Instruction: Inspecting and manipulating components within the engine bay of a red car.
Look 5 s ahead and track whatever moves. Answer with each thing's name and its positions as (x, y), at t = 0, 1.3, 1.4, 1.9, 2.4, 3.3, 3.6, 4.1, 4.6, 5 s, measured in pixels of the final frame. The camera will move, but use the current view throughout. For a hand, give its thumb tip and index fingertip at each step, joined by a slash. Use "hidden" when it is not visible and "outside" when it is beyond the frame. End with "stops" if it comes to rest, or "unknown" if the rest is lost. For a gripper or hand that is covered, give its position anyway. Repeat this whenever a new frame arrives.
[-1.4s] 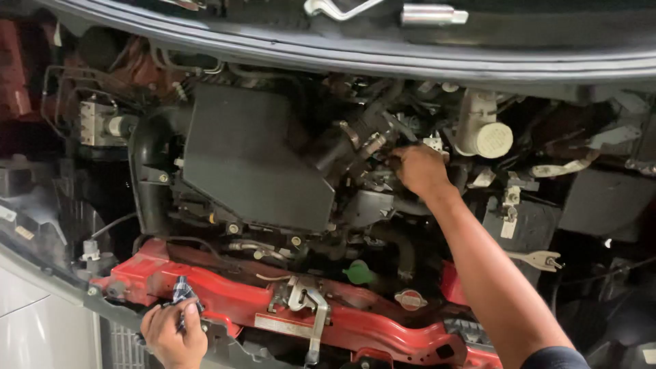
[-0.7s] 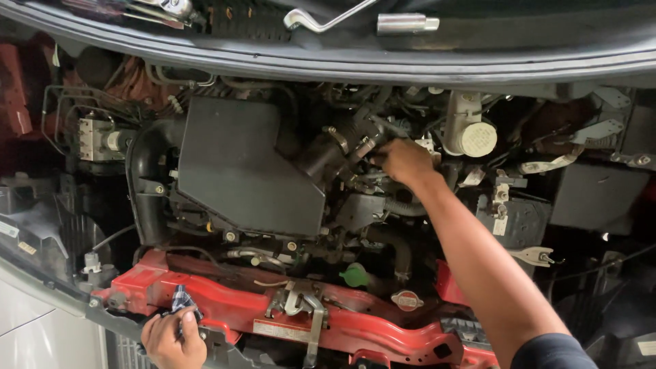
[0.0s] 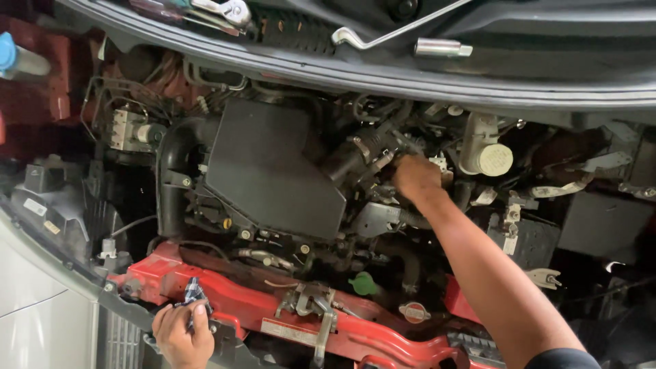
blue and white checkered rag: (195, 300) (185, 304) (184, 303) (193, 292) (201, 291) (199, 286) (203, 289) (191, 285) (155, 337) (127, 360)
left hand: (199, 304)/(203, 303) (194, 308)/(196, 307) (193, 307)/(197, 306) (202, 297)/(205, 294) (210, 294)/(211, 295) (209, 291)/(208, 300) (214, 293)/(212, 302) (206, 282)/(202, 297) (203, 280)/(199, 294) (195, 296)/(192, 309)
right hand: (401, 175)/(396, 168) (387, 170)/(392, 165) (389, 170)/(393, 164) (413, 156)/(421, 144) (410, 152)/(418, 144) (446, 171)/(436, 164) (448, 162)/(444, 147) (470, 325)/(463, 307) outside outside/(495, 368)

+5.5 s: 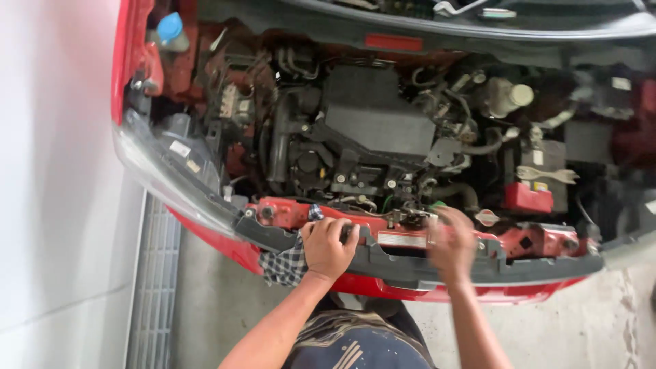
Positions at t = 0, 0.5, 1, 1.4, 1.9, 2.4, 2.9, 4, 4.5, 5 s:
blue and white checkered rag: (287, 260) (285, 259) (304, 266) (306, 258) stops
left hand: (356, 227)/(347, 225) (361, 231)/(347, 219) (354, 220)/(337, 209) (285, 167)/(270, 137) (356, 166)/(349, 133) (353, 151)/(347, 183) (344, 172)/(337, 203) (341, 192)/(339, 200) unknown
right hand: (432, 220)/(437, 209) (392, 210)/(386, 210) (391, 221)/(385, 217) (392, 226)/(386, 222) (393, 225)/(385, 224) (468, 179)/(429, 205) (457, 168)/(423, 206) (487, 188)/(445, 233) unknown

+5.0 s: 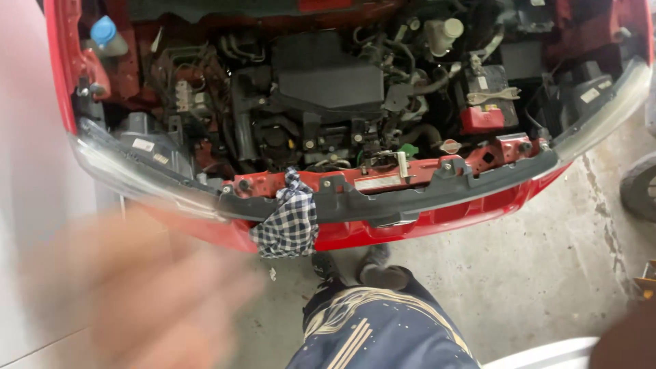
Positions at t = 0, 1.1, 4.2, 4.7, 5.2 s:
left hand: (293, 292)/(277, 224) outside unknown
right hand: (575, 158)/(588, 164) (609, 264)/(602, 257) (612, 64)/(612, 58) (570, 64)/(568, 51) (513, 127)/(512, 117)

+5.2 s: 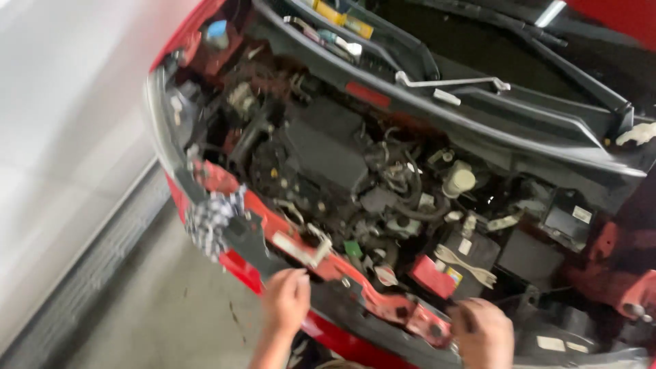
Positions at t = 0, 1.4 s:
left hand: (302, 276)/(300, 270) (327, 257)/(321, 254)
right hand: (457, 309)/(461, 300) (374, 301)/(376, 294)

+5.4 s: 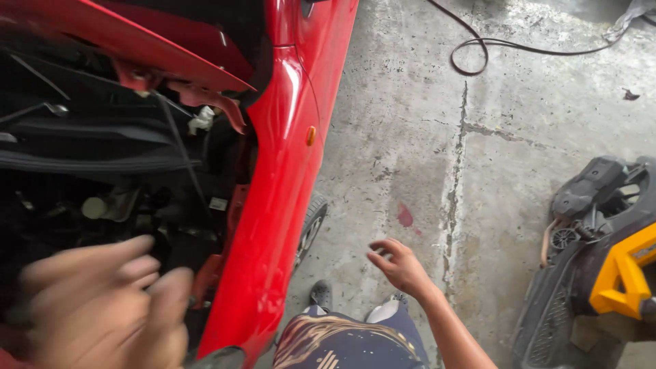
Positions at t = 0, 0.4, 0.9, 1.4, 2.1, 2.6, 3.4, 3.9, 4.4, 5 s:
left hand: (199, 260)/(176, 247) (248, 329)/(239, 313) outside outside outside outside outside outside outside outside
right hand: (368, 259)/(371, 251) (296, 327)/(302, 308) outside outside outside outside outside outside outside outside

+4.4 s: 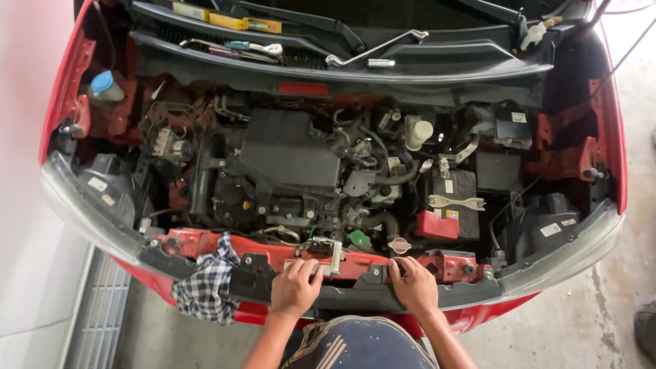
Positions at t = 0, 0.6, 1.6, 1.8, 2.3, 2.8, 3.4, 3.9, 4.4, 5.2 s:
left hand: (321, 268)/(315, 264) (321, 268)/(315, 264) (320, 268)/(314, 264) (325, 270)/(316, 268) (323, 272)/(311, 286) stops
right hand: (390, 262)/(392, 260) (387, 267)/(392, 260) (382, 270)/(391, 259) stops

